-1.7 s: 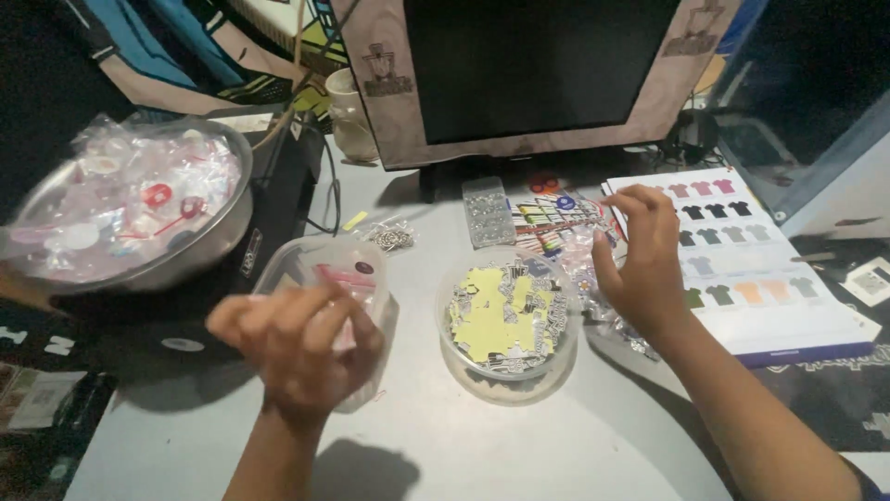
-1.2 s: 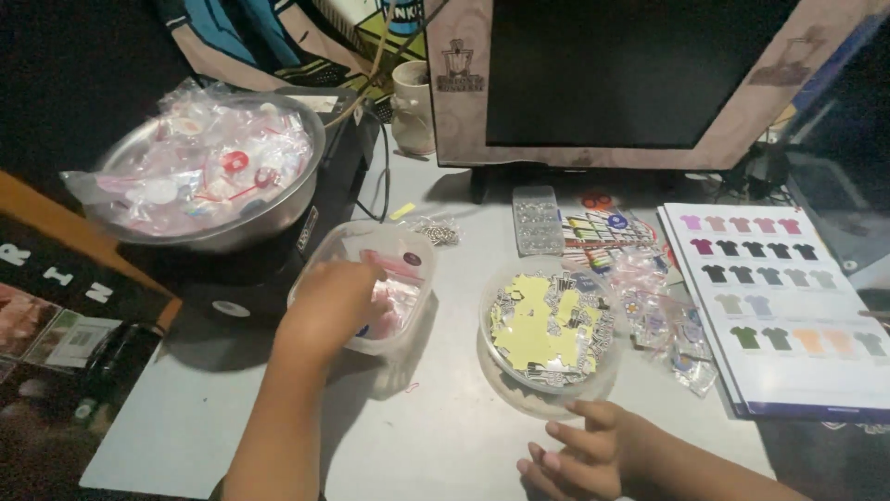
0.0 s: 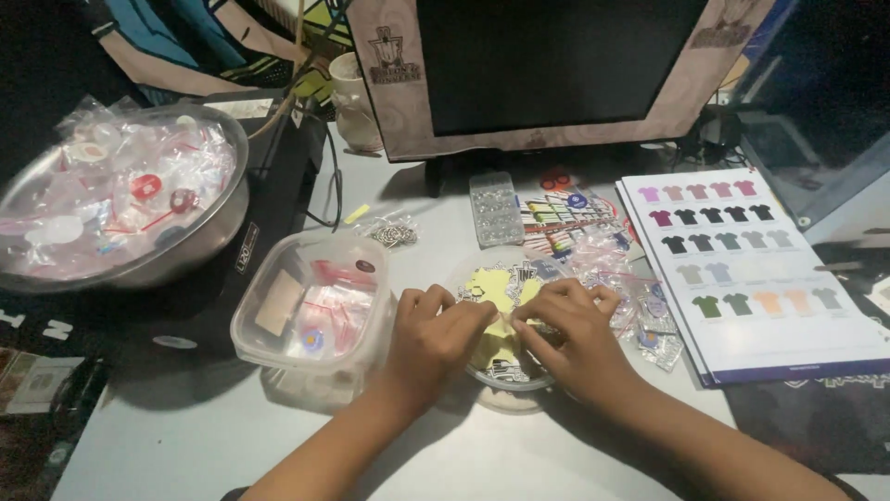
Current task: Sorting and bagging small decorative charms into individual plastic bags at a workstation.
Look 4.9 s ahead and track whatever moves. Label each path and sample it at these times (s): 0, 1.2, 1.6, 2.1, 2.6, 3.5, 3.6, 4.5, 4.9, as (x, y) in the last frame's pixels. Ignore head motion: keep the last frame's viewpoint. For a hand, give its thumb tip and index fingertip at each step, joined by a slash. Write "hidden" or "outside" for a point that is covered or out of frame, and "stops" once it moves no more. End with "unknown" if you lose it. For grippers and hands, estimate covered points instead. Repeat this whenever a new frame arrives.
small clear zip bag with round blue label: (502, 323) (504, 338) (500, 333) (496, 331) (493, 335) (483, 319) (483, 320) (489, 332) (494, 336)
black-and-white sticker with yellow backing: hidden hidden hidden hidden hidden (523, 305) (523, 296) (520, 316) (517, 321)
left hand: (494, 311)/(494, 309) (519, 349)/(497, 339) (525, 349)/(504, 299) (507, 336)/(501, 303) (499, 331)/(507, 308) (497, 326)/(494, 291) (498, 327)/(496, 292) (511, 340)/(504, 297) (518, 348)/(508, 298)
right hand: (513, 327)/(513, 322) (529, 331)/(533, 341) (521, 330)/(526, 333) (522, 326)/(532, 314) (508, 350)/(502, 346) (526, 325)/(534, 318) (536, 308)/(537, 304) (526, 318)/(530, 305) (525, 318)/(530, 308)

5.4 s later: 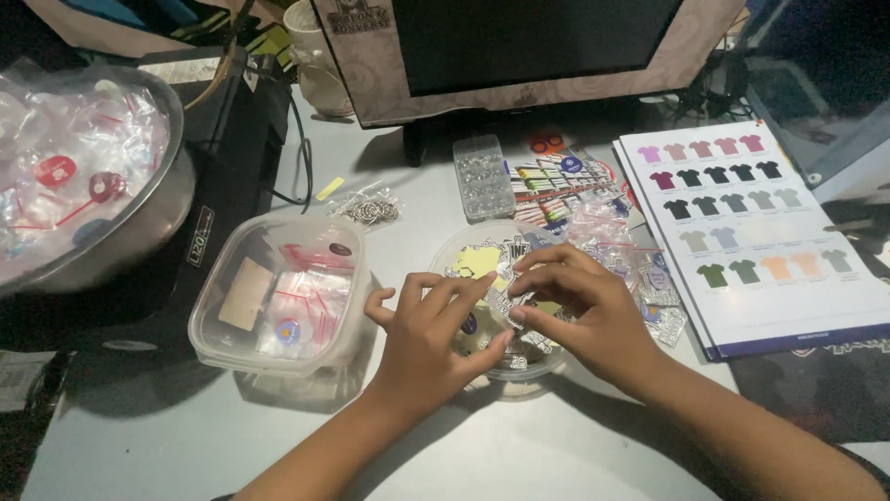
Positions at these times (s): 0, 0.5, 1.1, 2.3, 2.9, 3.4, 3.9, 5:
small clear zip bag with round blue label: (483, 323) (497, 334) (505, 343) (492, 308) (477, 305) (485, 322) (499, 334) (507, 337)
black-and-white sticker with yellow backing: hidden hidden hidden hidden (540, 278) (522, 302) (514, 318) (516, 328)
left hand: (507, 333)/(494, 280) (521, 332)/(502, 290) (521, 338)/(515, 300) (513, 324)/(495, 275) (507, 319)/(493, 264) (515, 336)/(501, 280) (525, 340)/(504, 292) (535, 340)/(513, 293)
right hand: (516, 312)/(510, 295) (516, 318)/(527, 342) (511, 332)/(508, 317) (529, 301)/(514, 276) (534, 297)/(528, 266) (533, 288)/(537, 272) (519, 308)/(539, 301) (522, 320)/(521, 316)

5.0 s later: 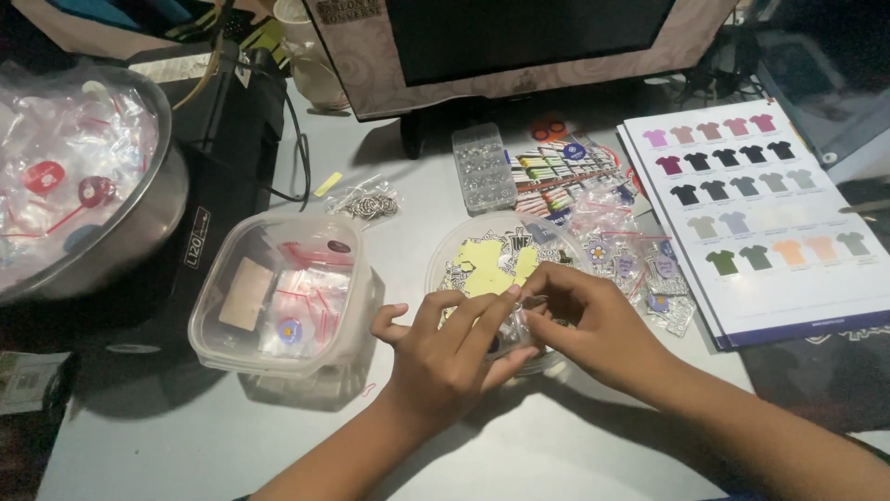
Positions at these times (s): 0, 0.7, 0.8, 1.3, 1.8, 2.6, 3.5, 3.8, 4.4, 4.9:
small clear zip bag with round blue label: (508, 334) (514, 342) (517, 341) (512, 311) (517, 321) (512, 316) (482, 301) (478, 302) stops
left hand: (537, 336)/(512, 289) (546, 345)/(532, 305) (548, 346)/(531, 297) (518, 330)/(494, 278) (525, 327)/(501, 298) (520, 318)/(497, 288) (504, 313)/(492, 279) (502, 315)/(489, 270) (514, 325)/(495, 268) (503, 318)/(484, 268)
right hand: (523, 316)/(522, 312) (525, 332)/(509, 318) (518, 331)/(515, 326) (521, 307)/(515, 296) (516, 313)/(521, 306) (534, 310)/(509, 292) (526, 313)/(533, 283) (528, 323)/(534, 292) (541, 275)/(544, 268) (533, 285)/(537, 262)

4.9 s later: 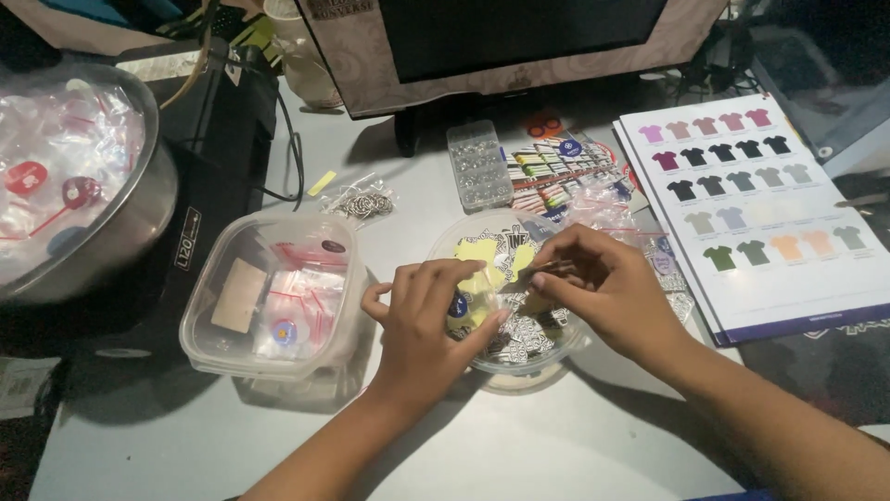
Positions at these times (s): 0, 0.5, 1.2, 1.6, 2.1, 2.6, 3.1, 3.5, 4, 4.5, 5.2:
small clear zip bag with round blue label: (470, 303) (466, 300) (483, 317) (491, 323) (499, 330) (508, 339) (512, 332) (513, 335) (505, 310) (507, 319) (501, 316)
black-and-white sticker with yellow backing: (535, 274) (528, 285) (515, 289) (512, 306) (513, 317) hidden hidden hidden hidden hidden hidden
left hand: (501, 317)/(482, 267) (497, 313)/(475, 263) (512, 324)/(487, 282) (522, 327)/(496, 283) (529, 336)/(502, 290) (528, 347)/(517, 303) (533, 343)/(522, 289) (547, 355)/(530, 290) (499, 318)/(491, 270) (522, 345)/(502, 285) (504, 330)/(504, 295)
right hand: (531, 283)/(535, 260) (526, 304)/(529, 278) (524, 292)/(526, 287) (522, 305)/(529, 300) (519, 312)/(519, 304) (521, 326)/(529, 319) (526, 322)/(515, 303) (520, 326)/(529, 319) (524, 308)/(532, 291) (520, 308)/(538, 301) (528, 331)/(511, 323)

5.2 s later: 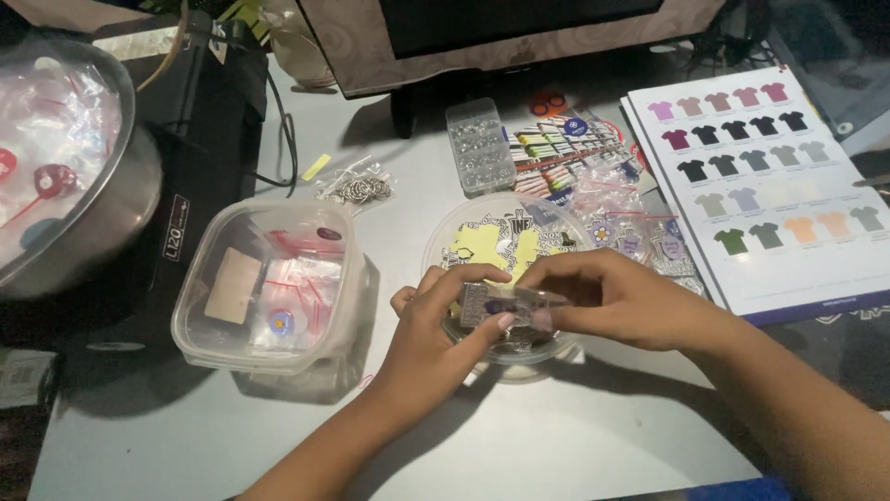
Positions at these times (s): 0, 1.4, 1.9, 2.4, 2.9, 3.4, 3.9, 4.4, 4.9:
small clear zip bag with round blue label: (503, 306) (514, 294) (514, 289) (489, 304) (487, 304) (482, 300) (491, 304) (510, 310) (511, 314)
black-and-white sticker with yellow backing: hidden hidden hidden hidden hidden (529, 275) (521, 287) (522, 302) (521, 305)
left hand: (506, 320)/(506, 284) (482, 295)/(477, 287) (497, 304)/(465, 227) (522, 325)/(492, 276) (516, 311)/(488, 273) (513, 306)/(480, 270) (523, 306)/(487, 269) (526, 321)/(504, 287) (529, 321)/(506, 281)
right hand: (532, 322)/(514, 313) (532, 305)/(526, 300) (528, 307)/(531, 297) (532, 285)/(522, 278) (521, 318)/(522, 274) (540, 275)/(519, 260) (531, 288)/(532, 276) (532, 298)/(532, 292) (524, 298)/(525, 287)

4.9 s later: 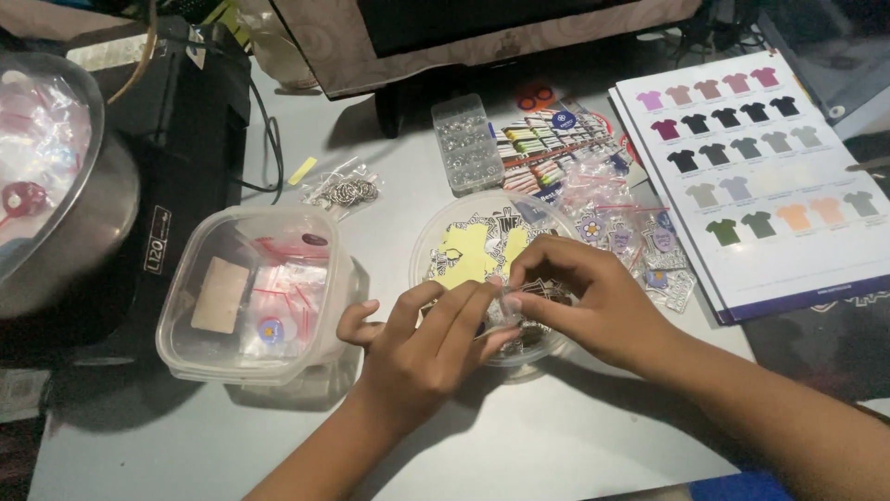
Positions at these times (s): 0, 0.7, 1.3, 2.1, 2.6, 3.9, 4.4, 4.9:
small clear zip bag with round blue label: (496, 317) (511, 330) (506, 305) (493, 315) (484, 313) (493, 305) (490, 300) (497, 302)
left hand: (516, 323)/(491, 283) (533, 343)/(512, 299) (489, 308)/(491, 280) (487, 308)/(482, 281) (470, 299)/(469, 301) (470, 297)/(461, 293) (467, 296)/(448, 262) (476, 301)/(456, 247)
right hand: (510, 300)/(512, 288) (513, 318)/(522, 311) (512, 293)/(525, 285) (504, 311)/(522, 301) (511, 301)/(496, 300) (519, 306)/(512, 298) (516, 303)/(518, 297) (513, 298)/(528, 294)

